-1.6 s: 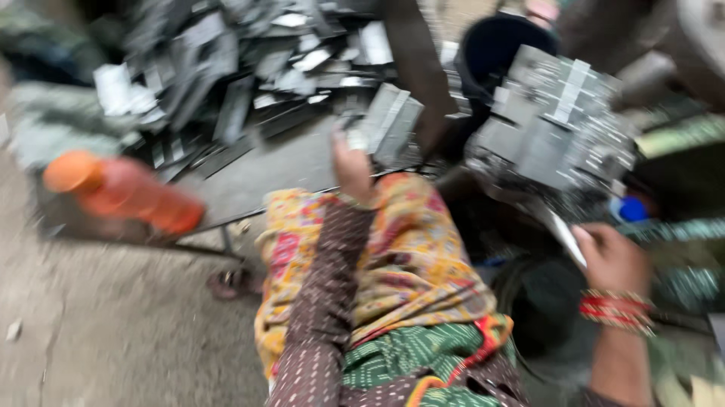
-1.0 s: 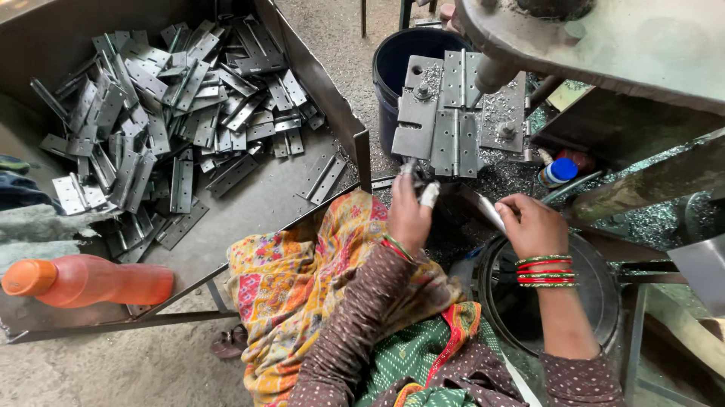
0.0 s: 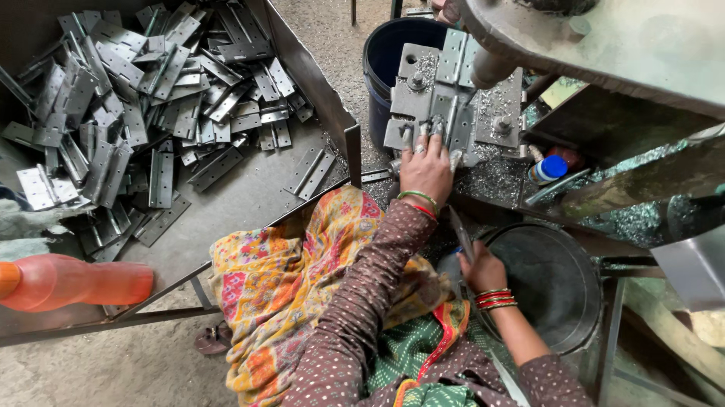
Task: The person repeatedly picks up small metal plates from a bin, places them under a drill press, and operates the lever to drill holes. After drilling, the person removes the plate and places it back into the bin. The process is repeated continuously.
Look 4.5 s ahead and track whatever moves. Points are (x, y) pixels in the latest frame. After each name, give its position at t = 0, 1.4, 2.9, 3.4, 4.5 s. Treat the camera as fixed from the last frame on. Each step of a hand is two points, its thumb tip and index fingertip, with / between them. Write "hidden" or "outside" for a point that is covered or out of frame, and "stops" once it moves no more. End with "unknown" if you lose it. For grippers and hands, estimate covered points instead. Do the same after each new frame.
drill press lever: (461, 235) (465, 228) (471, 218) (464, 231) (465, 231)
steel hinge plate: (452, 121) (454, 80) (451, 139) (454, 123) (451, 108)
left hand: (447, 158)/(438, 144) (444, 120)/(442, 118) (464, 169)/(436, 155) (456, 148)/(448, 137) (443, 147)/(441, 139)
right hand: (458, 254)/(474, 247) (461, 250)/(479, 245) (467, 237)/(487, 241) (461, 250)/(479, 247) (462, 252)/(481, 252)

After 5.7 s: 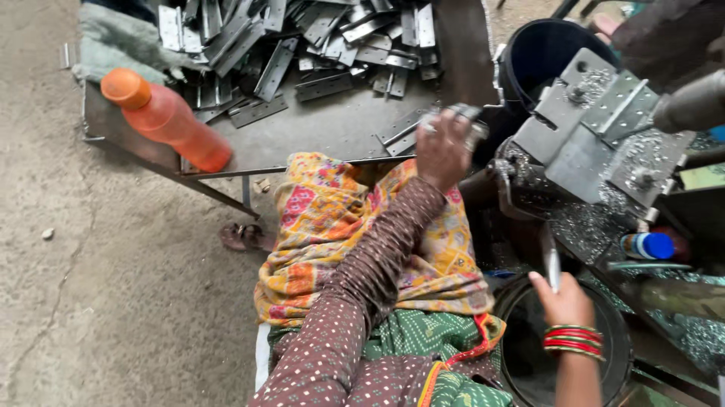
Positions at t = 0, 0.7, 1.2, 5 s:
drill press lever: (551, 260) (568, 261) (589, 257) (560, 236)
steel hinge plate: (404, 136) (367, 131) (391, 149) (391, 144)
left hand: (470, 137)/(466, 115) (364, 133)/(360, 124) (379, 117)/(373, 90) (395, 146)/(390, 144)
right hand: (534, 277)/(551, 296) (551, 285)/(569, 307) (567, 283)/(582, 294) (540, 234)/(558, 250)

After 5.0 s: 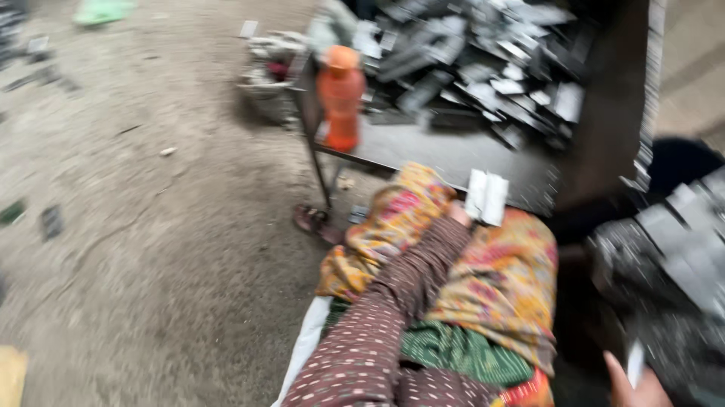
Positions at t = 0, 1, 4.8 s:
drill press lever: (632, 356) (595, 351) hidden
steel hinge plate: (487, 197) (673, 279) hidden
left hand: (491, 200)/(486, 197) (601, 307)/(599, 277) (523, 280)/(540, 260)
right hand: (610, 343)/(623, 370) (572, 359)/(592, 385) unknown

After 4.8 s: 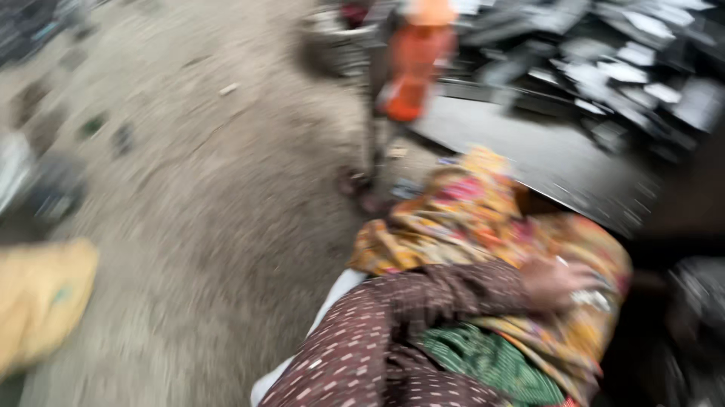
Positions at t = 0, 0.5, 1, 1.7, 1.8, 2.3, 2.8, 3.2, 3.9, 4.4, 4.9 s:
drill press lever: hidden (630, 392) (627, 393) (607, 390) (604, 391) (592, 380) (602, 381) (641, 388) (644, 390) (643, 396) (617, 385)
left hand: (580, 302)/(608, 285) outside outside outside outside outside outside (698, 361)/(706, 342) outside outside outside

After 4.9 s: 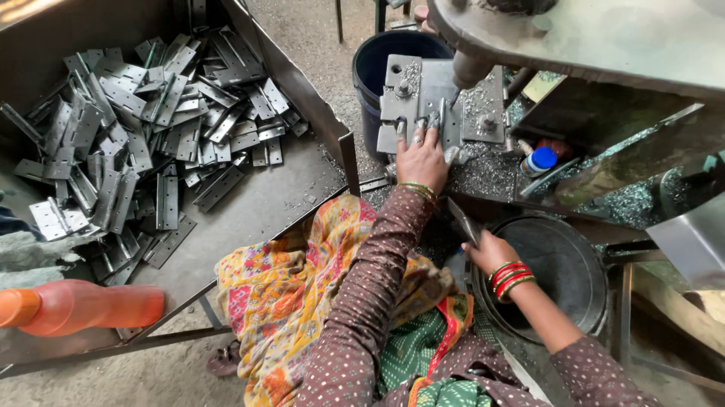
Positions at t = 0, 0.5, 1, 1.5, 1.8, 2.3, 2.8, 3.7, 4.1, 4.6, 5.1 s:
drill press lever: (464, 224) (461, 228) (463, 228) (461, 237) (467, 221) (467, 214) (465, 229) (477, 215) (510, 193) (518, 200) (481, 207)
steel hinge plate: (442, 124) (441, 125) (439, 109) (443, 96) (443, 96) (442, 96) (442, 82) stops
steel hinge plate: (219, 188) (219, 188) (219, 188) (219, 188) (219, 188) (219, 188) (219, 188) (219, 188) (213, 186) (234, 193) (393, 118)
left hand: (446, 149)/(434, 138) (435, 151)/(431, 142) (433, 147)/(431, 143) (457, 222)/(464, 204) (469, 294)/(470, 256) (435, 137)/(434, 137) (433, 123)/(433, 127) (421, 135)/(421, 117) (233, 181)/(204, 172) (241, 198)/(238, 187) (400, 161)/(398, 154)
right hand: (463, 245)/(481, 242) (460, 245)/(474, 243) (460, 247)/(479, 246) (461, 254)/(473, 251) (467, 244)/(487, 244) (465, 237)/(489, 237) (461, 249)/(476, 247) (474, 240)/(491, 244) (512, 219)/(532, 223) (517, 225)/(537, 231) (479, 226)/(499, 231)

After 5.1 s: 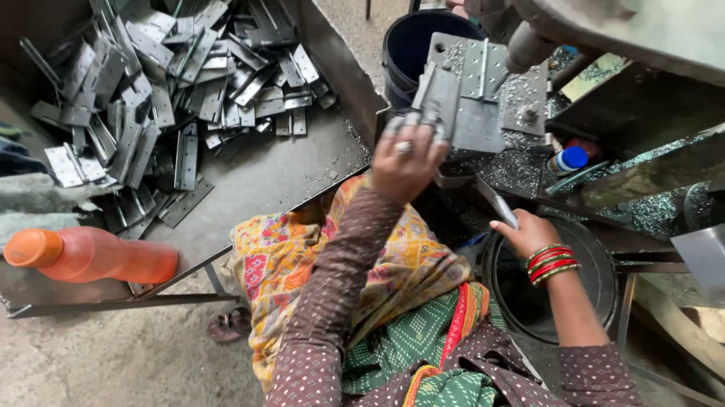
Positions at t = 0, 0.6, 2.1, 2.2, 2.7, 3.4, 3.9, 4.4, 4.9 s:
drill press lever: (497, 203) (489, 209) (479, 217) (476, 226) (475, 226) (482, 214) (485, 224) (486, 208) (484, 209)
steel hinge plate: (484, 70) (484, 70) (485, 55) (487, 54) hidden hidden hidden hidden hidden
steel hinge plate: (436, 99) (467, 114) (477, 110) (478, 110) (476, 97) (480, 82) (482, 69) (480, 69) (481, 148)
left hand: (428, 147)/(427, 139) (437, 156)/(447, 142) (464, 144)/(462, 138) (463, 148)/(461, 143) (465, 131)/(461, 127) (465, 121)/(462, 123) (475, 197)/(482, 184) (472, 104)/(465, 90) (473, 174)/(475, 165)
right hand: (493, 223)/(512, 229) (485, 224)/(502, 229) (480, 238)/(495, 238) (474, 244)/(489, 244) (472, 241)/(488, 244) (479, 238)/(499, 241) (475, 240)/(487, 239) (482, 230)/(505, 233) (480, 230)/(502, 232)

